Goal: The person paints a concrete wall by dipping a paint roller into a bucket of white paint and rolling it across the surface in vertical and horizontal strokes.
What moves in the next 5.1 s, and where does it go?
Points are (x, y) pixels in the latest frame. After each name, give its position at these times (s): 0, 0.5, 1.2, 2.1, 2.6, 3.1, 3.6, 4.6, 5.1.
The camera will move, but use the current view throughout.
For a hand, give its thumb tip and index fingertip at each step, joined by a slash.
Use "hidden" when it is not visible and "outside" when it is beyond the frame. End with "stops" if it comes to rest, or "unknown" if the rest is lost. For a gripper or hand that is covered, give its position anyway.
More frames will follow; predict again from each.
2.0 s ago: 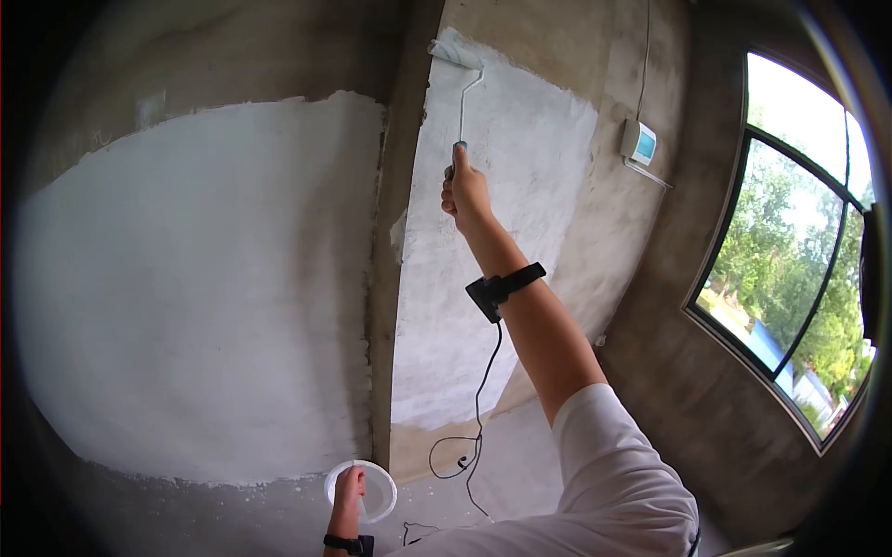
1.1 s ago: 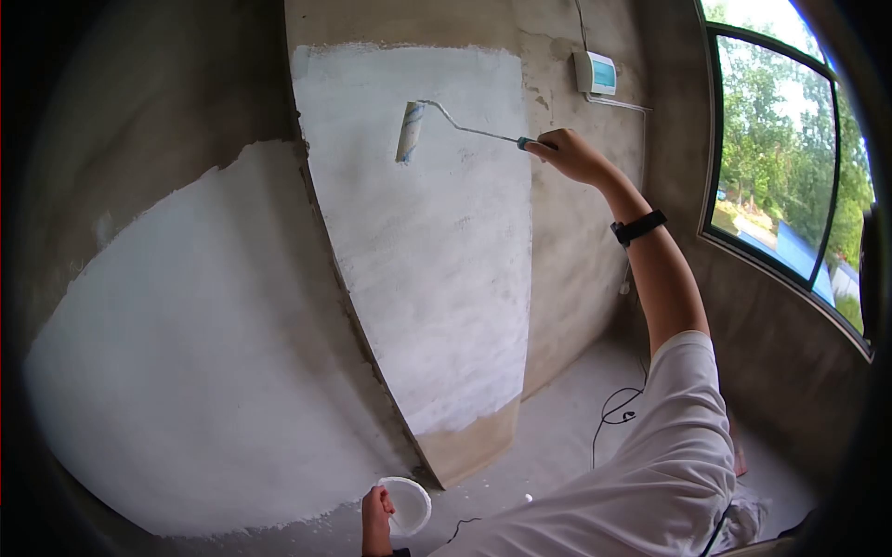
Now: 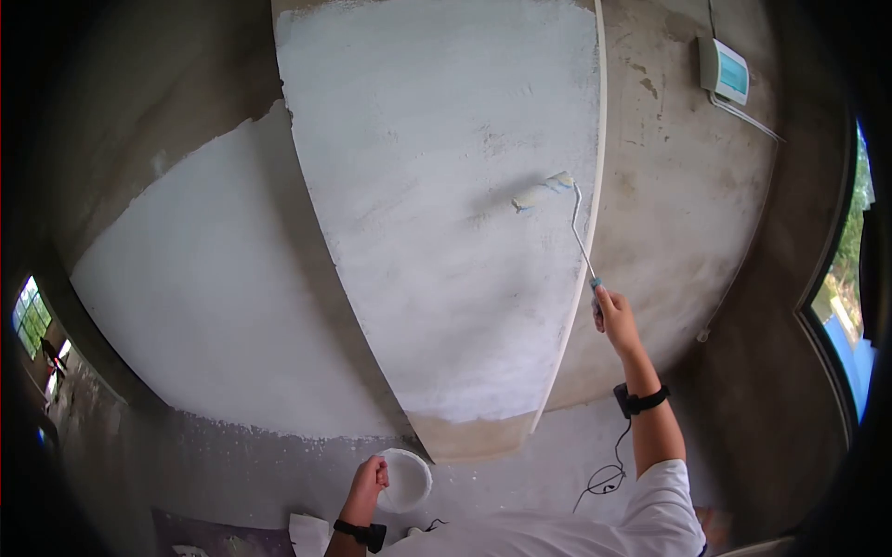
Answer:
paint roller with teal handle: (574, 220) (529, 241) (502, 296) (508, 274) (521, 288) (520, 311) (509, 324) (557, 239) (550, 276)
white paint bucket: (400, 479) (386, 485) (333, 488) (313, 481) (366, 497) (403, 513) (423, 505) (432, 508) (433, 508)
left hand: (381, 458)/(382, 467) (369, 469)/(373, 479) (330, 472)/(332, 481) (322, 471)/(323, 479) (357, 483)/(360, 492) (391, 503)/(394, 513) (404, 502)/(406, 513) (405, 499)/(409, 509) unknown
right hand: (597, 285)/(598, 312) (529, 311)/(525, 336) (491, 362)/(480, 386) (502, 345)/(494, 368) (528, 345)/(529, 368) (536, 363)/(537, 383) (530, 365)/(536, 375) (560, 297)/(556, 318) (552, 330)/(547, 350)

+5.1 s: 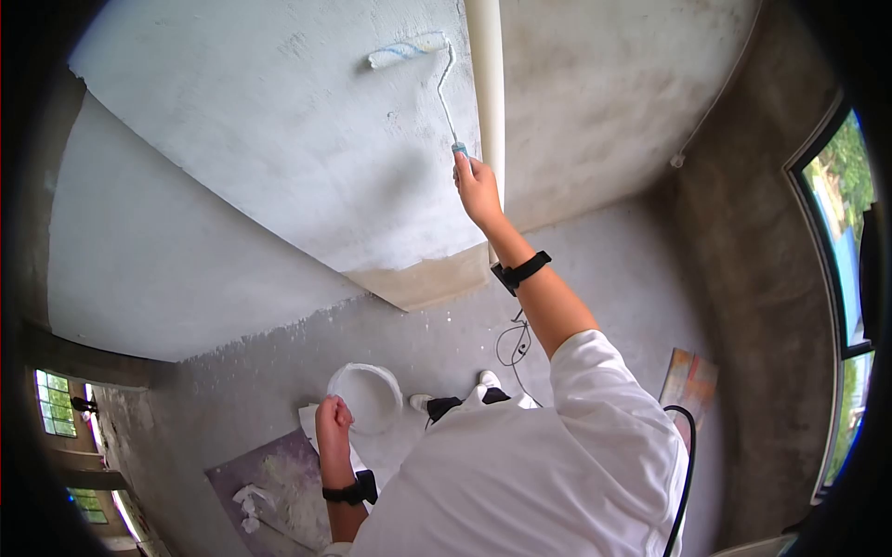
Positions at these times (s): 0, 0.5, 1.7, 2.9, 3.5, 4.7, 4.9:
paint roller with teal handle: (442, 84) (454, 129) (398, 131) (434, 155) (455, 208) (364, 395) (362, 401)
white paint bucket: (365, 400) (367, 400) (368, 400) (366, 401) (362, 401) (325, 407) (323, 411)
right hand: (457, 153)/(457, 180) (468, 196)/(473, 217) (417, 189)/(439, 200) (456, 208)/(462, 228) (501, 254)/(517, 269) (406, 407)/(434, 411) (397, 416)/(419, 416)

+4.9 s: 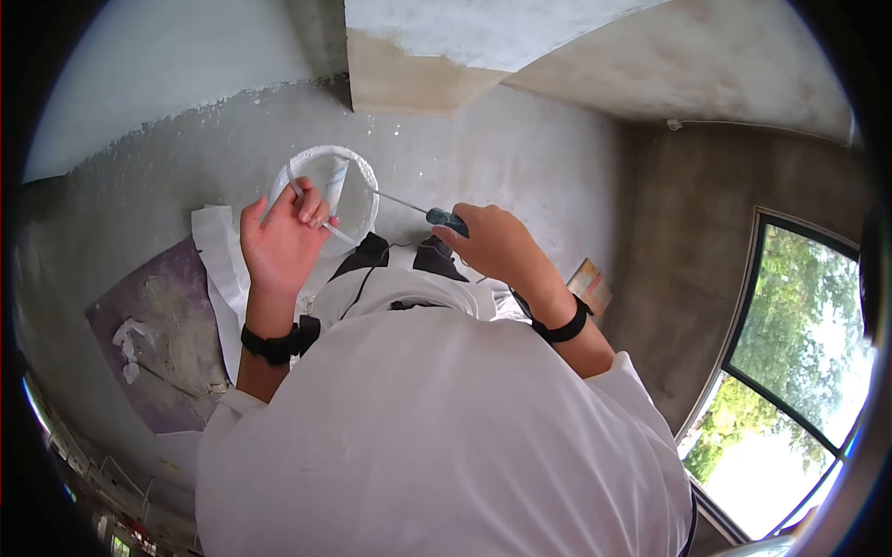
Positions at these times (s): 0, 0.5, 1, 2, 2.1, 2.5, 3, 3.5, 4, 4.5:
paint roller with teal handle: (379, 194) (381, 201) (376, 201) (368, 205) (370, 203) (368, 208) (386, 212) (395, 224) (406, 199) (396, 204)
white paint bucket: (326, 199) (340, 190) (339, 190) (322, 196) (320, 197) (318, 201) (312, 201) stops
right hand: (442, 228)/(465, 233) (443, 239)/(464, 238) (436, 239)/(448, 240) (441, 238)/(453, 251) (444, 239)/(454, 251) (446, 256)/(460, 256) (479, 253)/(478, 239) (480, 245)/(481, 228) (482, 247)/(484, 231) (475, 253)/(477, 237)

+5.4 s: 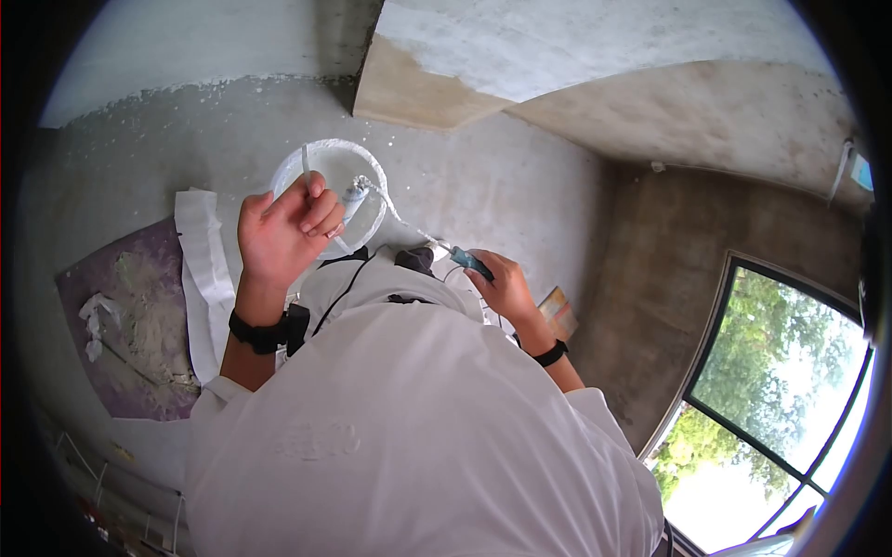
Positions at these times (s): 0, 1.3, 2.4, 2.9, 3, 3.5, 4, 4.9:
paint roller with teal handle: (396, 216) (386, 211) (386, 212) (385, 207) (387, 209) (397, 193) (383, 180) (380, 172)
white paint bucket: (329, 198) (329, 201) (324, 203) (315, 207) (313, 206) (316, 193) (342, 158) (332, 162)
left hand: (266, 192)/(312, 198) (237, 198)/(279, 192) (235, 195)/(280, 192) (235, 191)/(280, 190) (242, 185)/(287, 187) (257, 178)/(294, 183) (314, 168)/(331, 171) (310, 172)/(321, 181)
right hand: (468, 268)/(469, 253) (456, 271)/(462, 254) (454, 274)/(460, 259) (457, 270)/(462, 254) (460, 268)/(464, 252) (468, 243)/(472, 228) (438, 200)/(439, 188) (434, 187)/(433, 174)

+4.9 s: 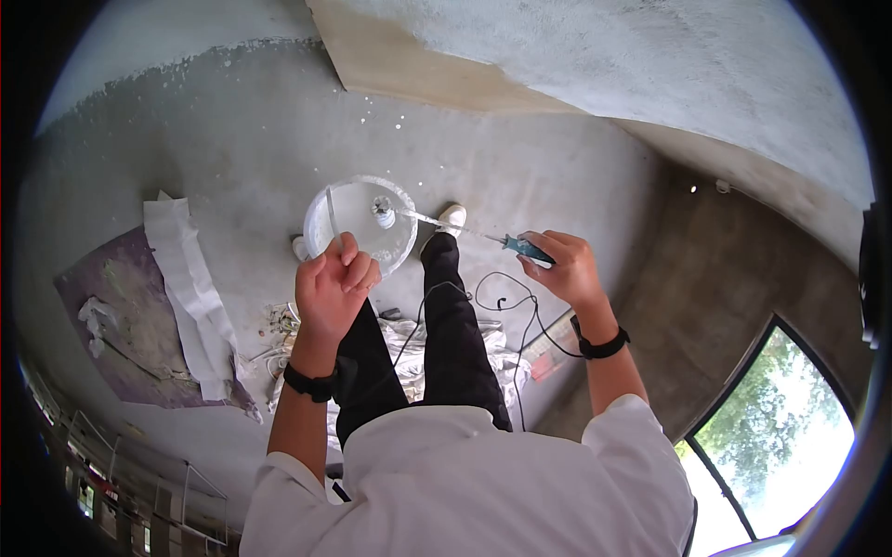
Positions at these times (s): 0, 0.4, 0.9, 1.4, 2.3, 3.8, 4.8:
paint roller with teal handle: (438, 223) (441, 220) (483, 118) (399, 50) (413, 40) (526, 96) (476, 71)
white paint bucket: (361, 228) (368, 232) (362, 221) (353, 244) (345, 247) hidden hidden
left hand: (322, 255)/(344, 264) (328, 254)/(350, 267) (326, 250)/(344, 261) (321, 268)/(338, 275) (315, 277)/(333, 284) unknown
right hand: (525, 258)/(527, 240) (522, 259)/(523, 241) (565, 195)/(569, 176) (499, 117)/(505, 97) (504, 107)/(516, 91) (576, 177)/(586, 170) (561, 155)/(572, 140)

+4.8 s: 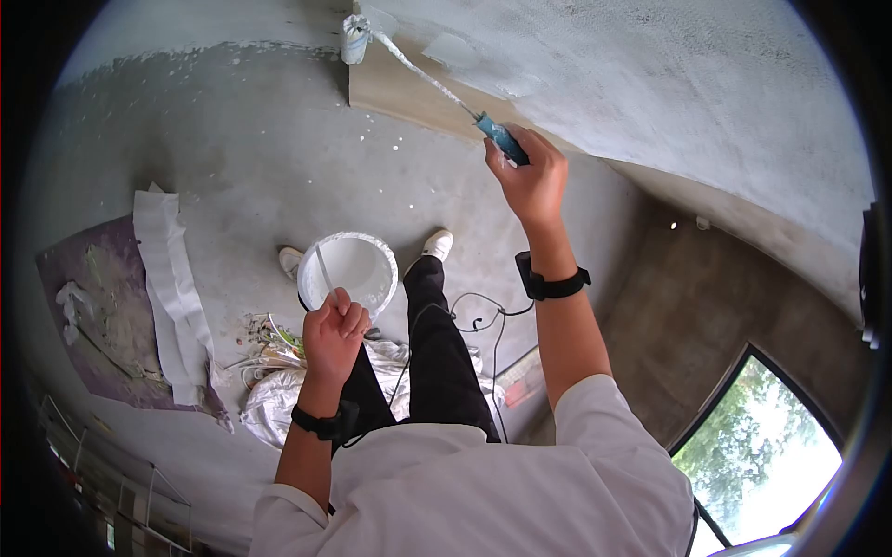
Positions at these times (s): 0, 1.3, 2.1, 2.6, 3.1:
paint roller with teal handle: (414, 68) (435, 77) (437, 85) (415, 68) (411, 64)
white paint bucket: hidden (314, 216) (323, 204) (342, 250) (343, 260)
right hand: (492, 146)/(504, 132) (486, 144)/(499, 137) (482, 148)/(492, 141) (477, 138)/(490, 129) (473, 138)/(485, 131)

